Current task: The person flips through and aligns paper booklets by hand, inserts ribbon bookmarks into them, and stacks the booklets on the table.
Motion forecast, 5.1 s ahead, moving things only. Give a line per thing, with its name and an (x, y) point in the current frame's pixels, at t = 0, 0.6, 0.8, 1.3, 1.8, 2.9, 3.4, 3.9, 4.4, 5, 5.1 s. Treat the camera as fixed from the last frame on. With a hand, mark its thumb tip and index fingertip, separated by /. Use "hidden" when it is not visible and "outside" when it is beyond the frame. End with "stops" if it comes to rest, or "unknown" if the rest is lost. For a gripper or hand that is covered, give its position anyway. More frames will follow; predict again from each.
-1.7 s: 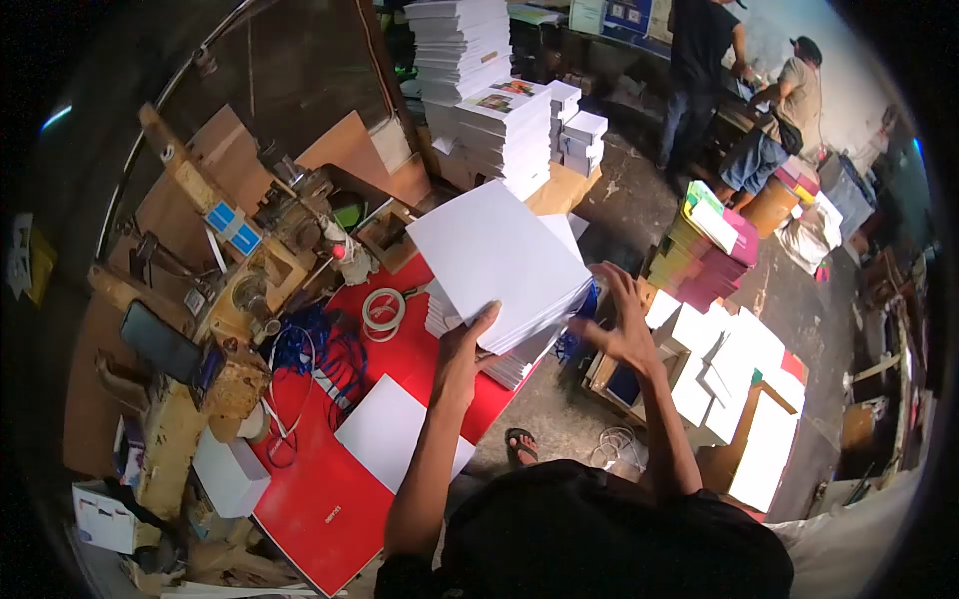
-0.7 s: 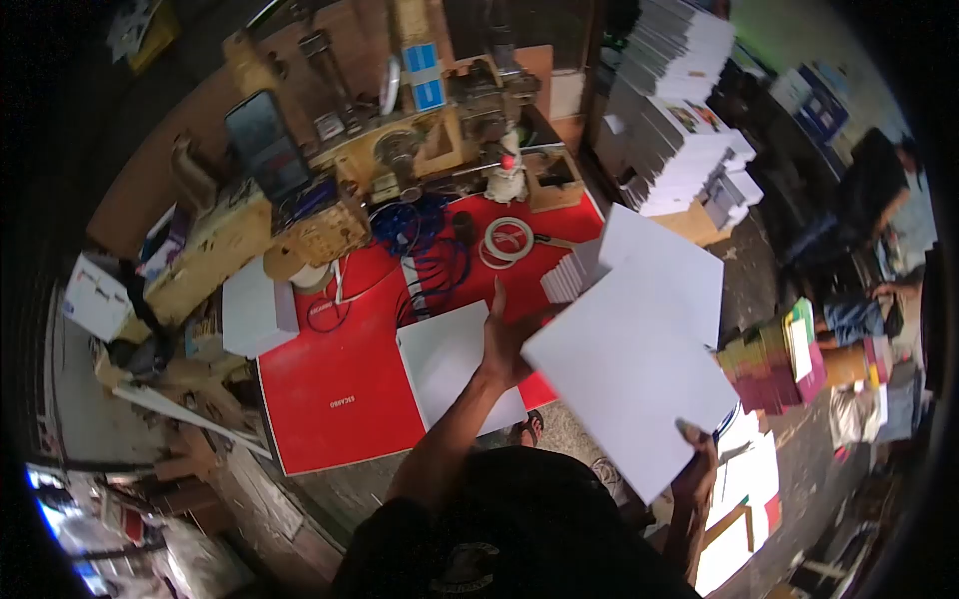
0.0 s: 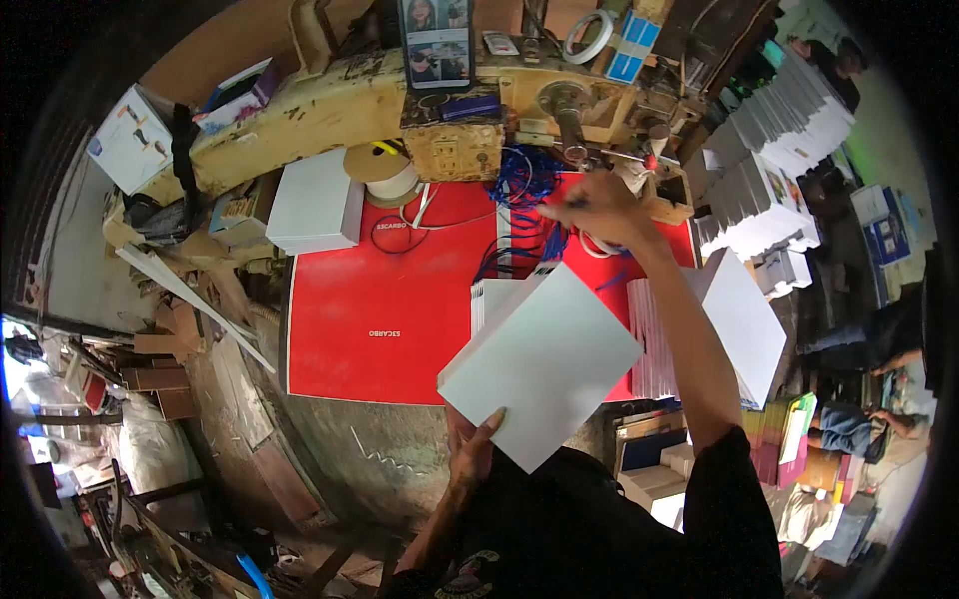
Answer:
stack of white booklets: (539, 364) (547, 345) (546, 336) (581, 341) (581, 341) (569, 341) (549, 344) stops
stack of white booklets: (742, 325) (742, 325) (742, 325) (742, 325) (716, 314) (713, 336) stops
white booklet: hidden hidden hidden hidden hidden hidden hidden hidden (564, 355) (575, 369) (577, 374)
left hand: (500, 417)/(471, 379) (501, 402)/(519, 389) (519, 400)/(532, 393) (644, 407)/(650, 384) (717, 383)/(756, 355) (573, 321)/(547, 294) (538, 317)/(506, 296) outside (606, 337)/(597, 275) (586, 321)/(576, 268) (569, 303)/(558, 264)
right hand: (546, 217)/(574, 219) (608, 324)/(589, 305) (565, 313)/(560, 294) (740, 418)/(783, 398) (743, 409)/(764, 378) (760, 245)/(788, 199) (595, 334)/(587, 329) (528, 242)/(506, 219) (581, 232)/(577, 227) (665, 290)/(662, 279) (657, 343)/(654, 334)

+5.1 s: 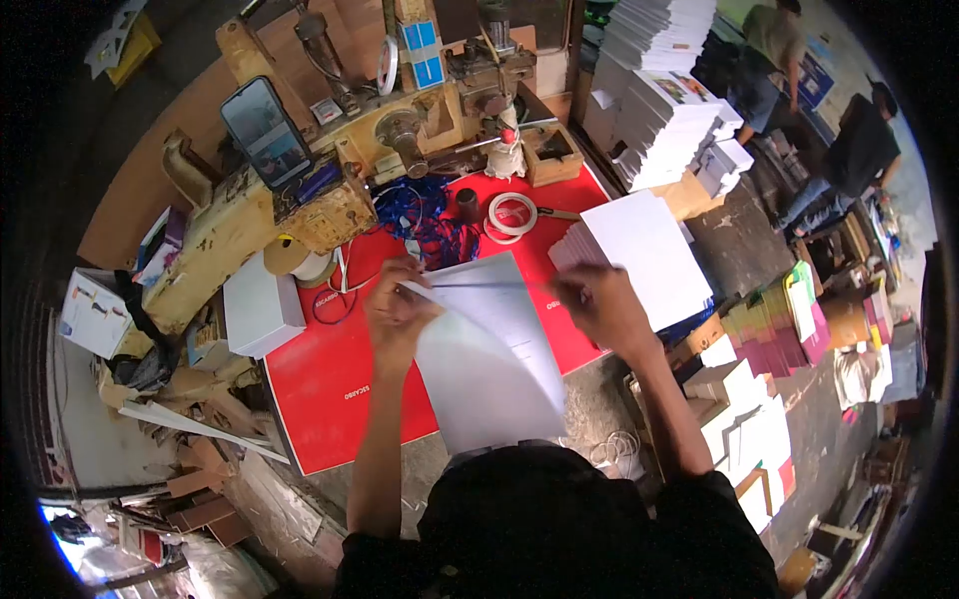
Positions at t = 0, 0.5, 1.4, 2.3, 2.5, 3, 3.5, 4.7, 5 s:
white booklet: (489, 359) (481, 353) (342, 417) (334, 406) stops
white booklet: hidden hidden (478, 343) (491, 343) (490, 343) (451, 357) (390, 419) (414, 423) (407, 431)
blue ribbon bookmark: hidden hidden hidden hidden hidden hidden (372, 322) (483, 398) (487, 400)
left hand: (449, 303)/(426, 275) (463, 300)/(425, 267) (340, 393)/(313, 378) (483, 280)/(448, 252) (478, 279)/(442, 243) (392, 375)/(382, 369) (312, 401)/(321, 393) (368, 460)/(348, 431) (377, 468)/(353, 442)
right hand: (559, 297)/(553, 290) (561, 398)/(561, 392) (405, 261)/(399, 262) (541, 425)/(534, 426) (548, 412)/(546, 400) (507, 362)/(504, 338) (402, 327)/(357, 302) (513, 412)/(469, 370) (466, 382)/(457, 375)

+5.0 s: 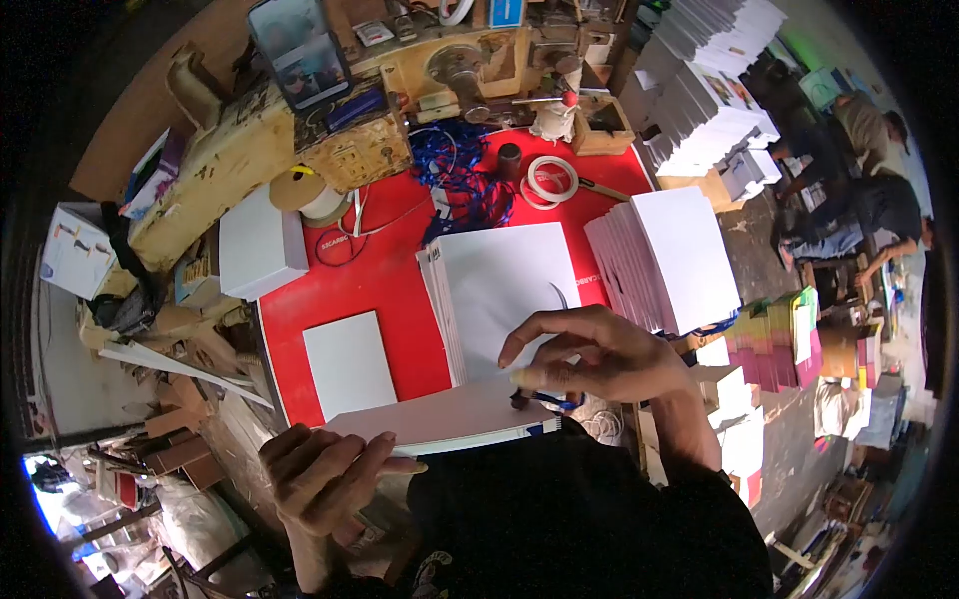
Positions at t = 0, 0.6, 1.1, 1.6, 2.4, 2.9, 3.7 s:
white booklet: (439, 418) (425, 421) (398, 424) (391, 417) (386, 413) (343, 422) (342, 386)
blue ribbon bookmark: (550, 400) (497, 369) (478, 371) (476, 391) (476, 401) (528, 312) (495, 328)
left hand: (405, 462)/(386, 437) (383, 467)/(347, 445) (395, 439)/(384, 422) (432, 442)/(424, 432) (456, 448)/(483, 455) (315, 369)/(318, 349) (452, 323)/(453, 303)
right hand: (531, 379)/(514, 365) (509, 330)/(504, 315) (540, 342)/(536, 331) (515, 328)/(489, 363) (472, 389)/(468, 384) (568, 272)/(517, 293) (517, 362)/(497, 316)

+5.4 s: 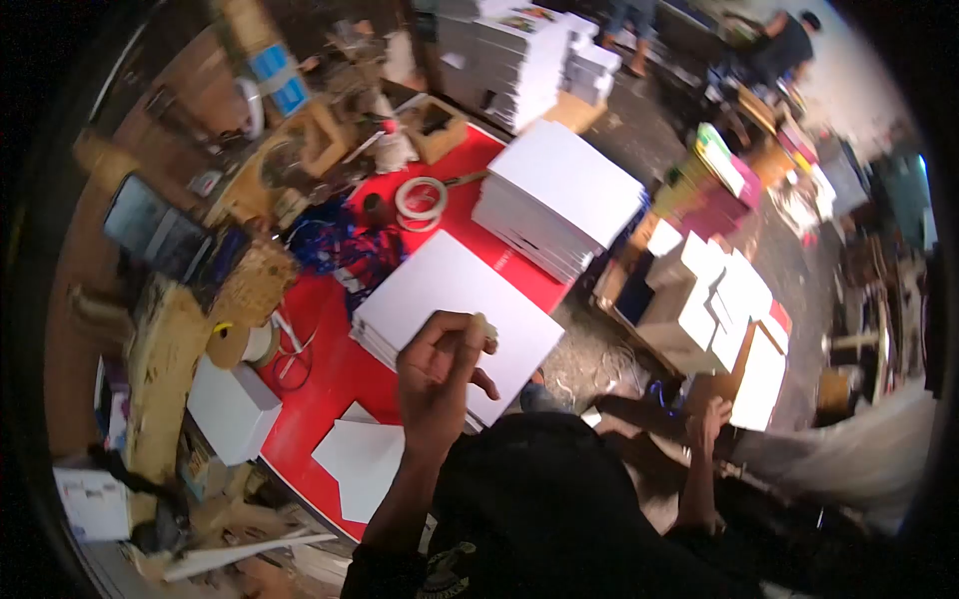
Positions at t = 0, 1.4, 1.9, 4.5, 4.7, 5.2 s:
white tape roll: (421, 198) (421, 198) (421, 198) (411, 196) (420, 190) (427, 232)
left hand: (476, 330)/(482, 331) (369, 398)/(366, 395) (369, 395)/(365, 396) unknown
right hand: (692, 402)/(705, 389) (167, 267)/(156, 225) (149, 249)/(145, 216) (426, 195)/(415, 192) (406, 196)/(398, 195) (428, 253)/(396, 202)

